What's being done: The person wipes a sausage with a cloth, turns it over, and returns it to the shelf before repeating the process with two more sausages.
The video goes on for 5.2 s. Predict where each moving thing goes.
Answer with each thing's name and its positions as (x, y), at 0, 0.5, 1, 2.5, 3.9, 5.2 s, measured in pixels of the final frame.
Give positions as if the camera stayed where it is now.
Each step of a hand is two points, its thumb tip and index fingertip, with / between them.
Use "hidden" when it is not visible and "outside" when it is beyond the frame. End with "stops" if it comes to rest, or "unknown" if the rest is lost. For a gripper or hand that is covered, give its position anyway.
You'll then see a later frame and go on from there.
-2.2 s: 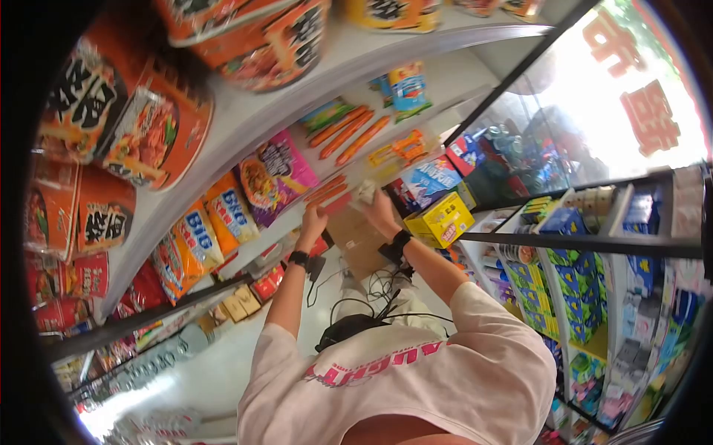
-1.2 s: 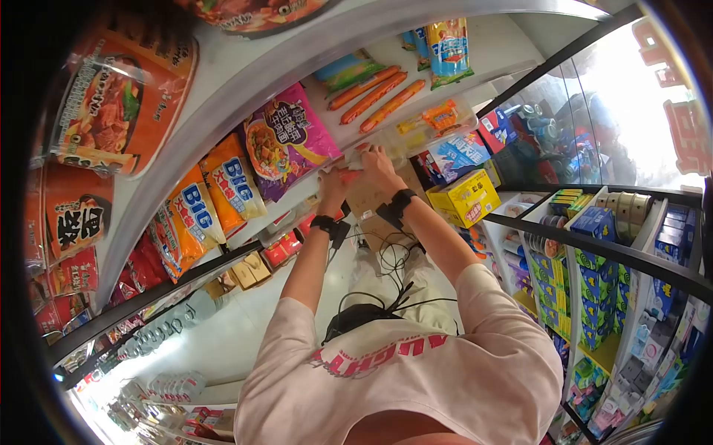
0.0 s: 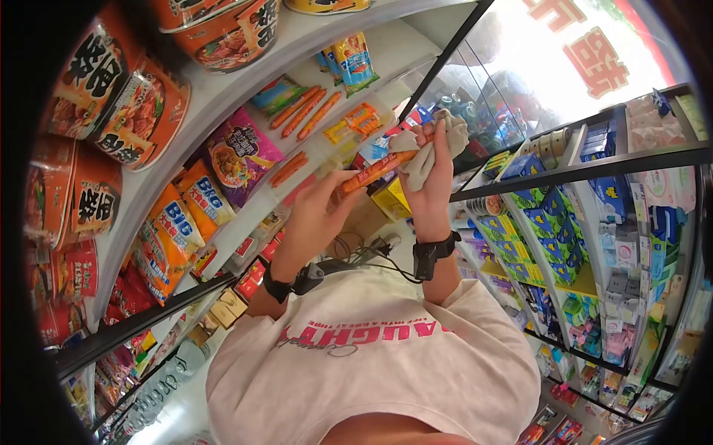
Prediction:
grey cleaning cloth: (432, 148) (469, 144) (446, 152) (348, 192) (383, 159) (371, 161)
orange wrapped sausage: (381, 167) (406, 170) (380, 171) (323, 182) (349, 187) (313, 103)
left hand: (359, 193)/(354, 176) (365, 182)/(378, 206) (352, 194)/(347, 171) (329, 181)/(332, 163) (354, 198)/(342, 171) (304, 111)/(300, 106)
right hand: (446, 124)/(429, 134) (485, 118)/(466, 134) (465, 127)/(445, 134) (327, 208)/(331, 193) (371, 153)/(359, 155) (363, 154)/(358, 157)

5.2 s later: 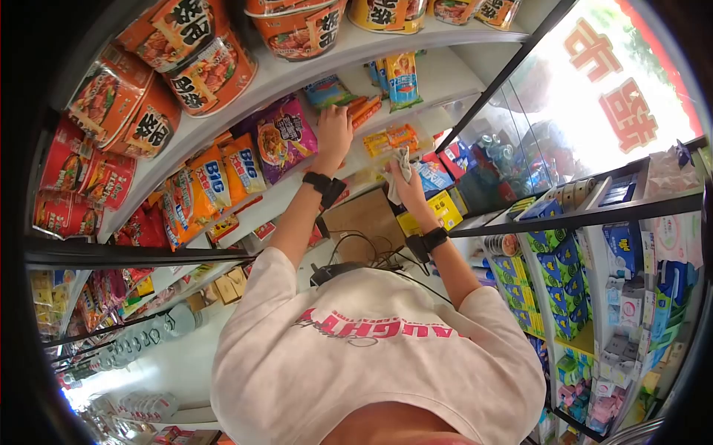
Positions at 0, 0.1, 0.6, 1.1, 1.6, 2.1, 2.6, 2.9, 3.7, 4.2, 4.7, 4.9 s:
grey cleaning cloth: (399, 172) (398, 181) (336, 170) (333, 170) (388, 188) (449, 163) (456, 169) (459, 170) (352, 210) (393, 195) (410, 197) (407, 191)
orange wrapped sausage: (326, 168) (326, 168) (326, 168) (341, 173) (358, 180) (401, 169) (444, 159) (444, 160) (332, 197) (362, 191) (382, 188) (372, 186)
left hand: (349, 114)/(346, 109) (363, 130)/(362, 125) (324, 180)/(322, 174) (323, 178)/(319, 172) (345, 190)/(345, 187) (379, 183)/(381, 173) (407, 185)/(414, 190) (403, 187)/(396, 183) (319, 151)/(323, 141) (339, 155)/(343, 130) (359, 153)/(362, 130) (351, 153)/(347, 137)
right hand: (393, 163)/(388, 166) (391, 173)/(385, 178) (340, 176)/(341, 164) (337, 178)/(339, 163) (404, 175)/(393, 174) (460, 144)/(446, 154) (469, 147)/(444, 154) (473, 146)/(449, 148) (330, 224)/(335, 231) (384, 195)/(365, 214) (405, 190)/(384, 206) (390, 194)/(383, 197)

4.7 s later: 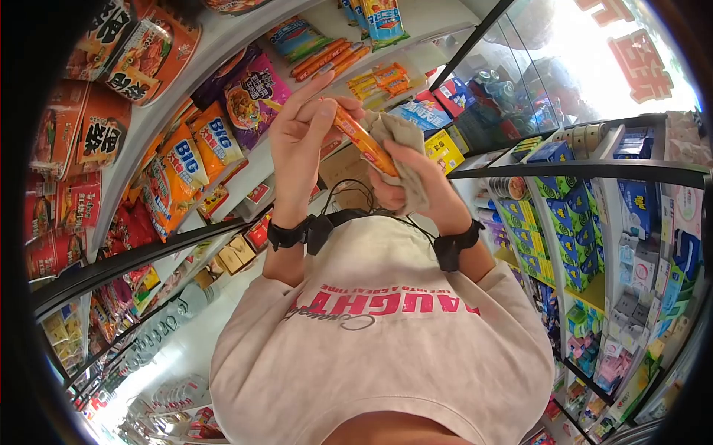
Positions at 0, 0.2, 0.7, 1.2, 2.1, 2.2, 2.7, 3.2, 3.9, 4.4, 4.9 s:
grey cleaning cloth: (401, 147) (397, 140) (397, 148) (459, 145) (550, 149) (550, 150) (535, 154) (516, 154) (544, 158) (494, 136) (414, 53)
orange wrapped sausage: (364, 140) (353, 139) (342, 139) (410, 119) (505, 162) (505, 163) (486, 162) (448, 157) (492, 159) (466, 150) (354, 72)
left hand: (329, 102)/(331, 75) (321, 104)/(315, 85) (291, 103)/(300, 77) (409, 117)/(406, 85) (493, 177)/(488, 160) (493, 176)/(489, 160) (462, 159)/(459, 158) (406, 136)/(400, 170) (473, 144)/(460, 166) (470, 158)/(462, 143) (342, 87)/(333, 79)
right hand: (394, 139)/(370, 161) (376, 146)/(368, 150) (391, 135)/(371, 140) (451, 132)/(424, 141) (537, 147)/(529, 146) (536, 148)/(528, 147) (523, 149)/(513, 146) (496, 148)/(487, 143) (532, 154)/(523, 151) (488, 137)/(481, 143) (393, 55)/(393, 54)

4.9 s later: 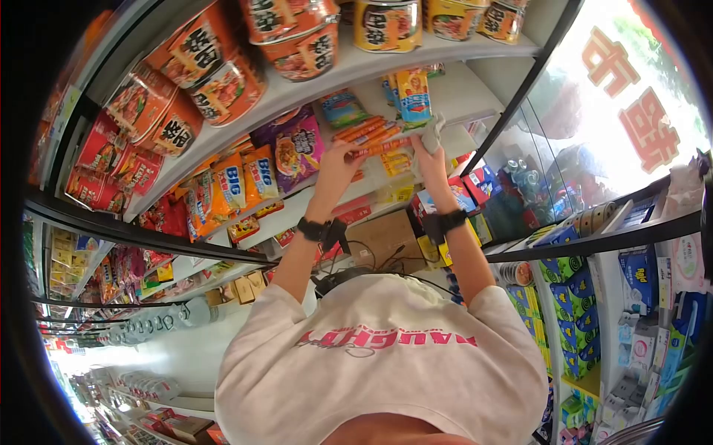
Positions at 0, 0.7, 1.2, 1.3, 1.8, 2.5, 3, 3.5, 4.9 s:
grey cleaning cloth: (430, 136) (420, 161) (395, 203) (388, 203) (360, 185) (376, 178) (467, 192) (532, 210) (527, 206)
orange wrapped sausage: (379, 147) (358, 129) (365, 131) (365, 131) hidden hidden hidden hidden hidden
orange wrapped sausage: (348, 180) (348, 180) (348, 180) (348, 180) (350, 184) (353, 191) (427, 213) (475, 214) (478, 209)
left hand: (366, 158)/(360, 150) (343, 137)/(337, 126) (360, 176)/(358, 172) (356, 187)/(354, 186) (340, 189)/(337, 195) (344, 196)/(342, 196) (419, 223)/(424, 208) (452, 216)/(450, 218) (452, 215)/(446, 227)
right hand: (412, 136)/(414, 135) (401, 155)/(405, 151) (387, 208)/(386, 209) (380, 207)/(381, 206) (356, 190)/(355, 178) (371, 185)/(375, 178) (470, 182)/(463, 196) (538, 198)/(526, 207) (534, 191)/(519, 186)

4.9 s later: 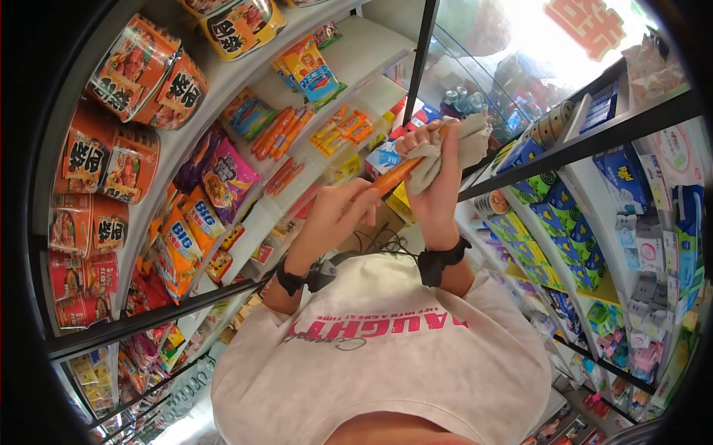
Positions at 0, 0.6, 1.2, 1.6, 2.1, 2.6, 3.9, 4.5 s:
grey cleaning cloth: (455, 148) (446, 142) (371, 173) (375, 170) (382, 169) (362, 145) (356, 135) (357, 173)
orange wrapped sausage: (401, 171) (402, 165) (338, 160) (361, 189) (337, 174) (315, 171) (281, 126) (279, 131)
left hand: (372, 191)/(374, 204) (386, 196)/(381, 187) (342, 170)/(341, 148) (357, 201)/(353, 177) (328, 177)/(316, 161) (300, 192)/(294, 176) (267, 141)/(264, 141) (277, 150)/(270, 142)
right hand: (458, 128)/(436, 129) (437, 124)/(415, 129) (353, 191)/(354, 191) (373, 184)/(356, 196) (367, 175)/(360, 172) (348, 139)/(344, 135) (343, 145)/(346, 136) (349, 176)/(358, 167)

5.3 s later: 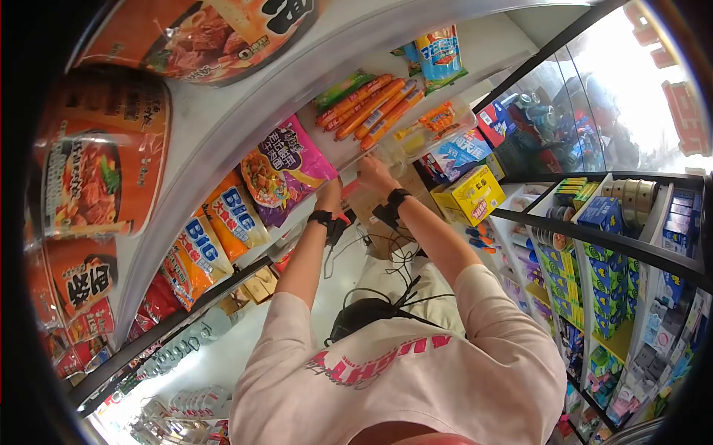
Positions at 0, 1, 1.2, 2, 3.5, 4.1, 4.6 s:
grey cleaning cloth: (368, 167) (477, 190) (545, 186) (605, 211) (507, 253) (502, 296) (490, 298)
orange wrapped sausage: hidden (447, 198) (480, 238) (540, 233) (458, 210) (478, 229) (496, 234)
left hand: (340, 176)/(336, 174) (420, 215)/(422, 203) (472, 262)/(475, 229) (490, 274)/(498, 243) (481, 193)/(464, 170) (526, 234)/(533, 173) (573, 234)/(559, 180)
right hand: (363, 175)/(356, 154) (502, 177)/(477, 168) (556, 170)/(536, 184) (608, 202)/(581, 196) (539, 234)/(488, 224) (528, 286)/(475, 271) (502, 298)/(466, 267)

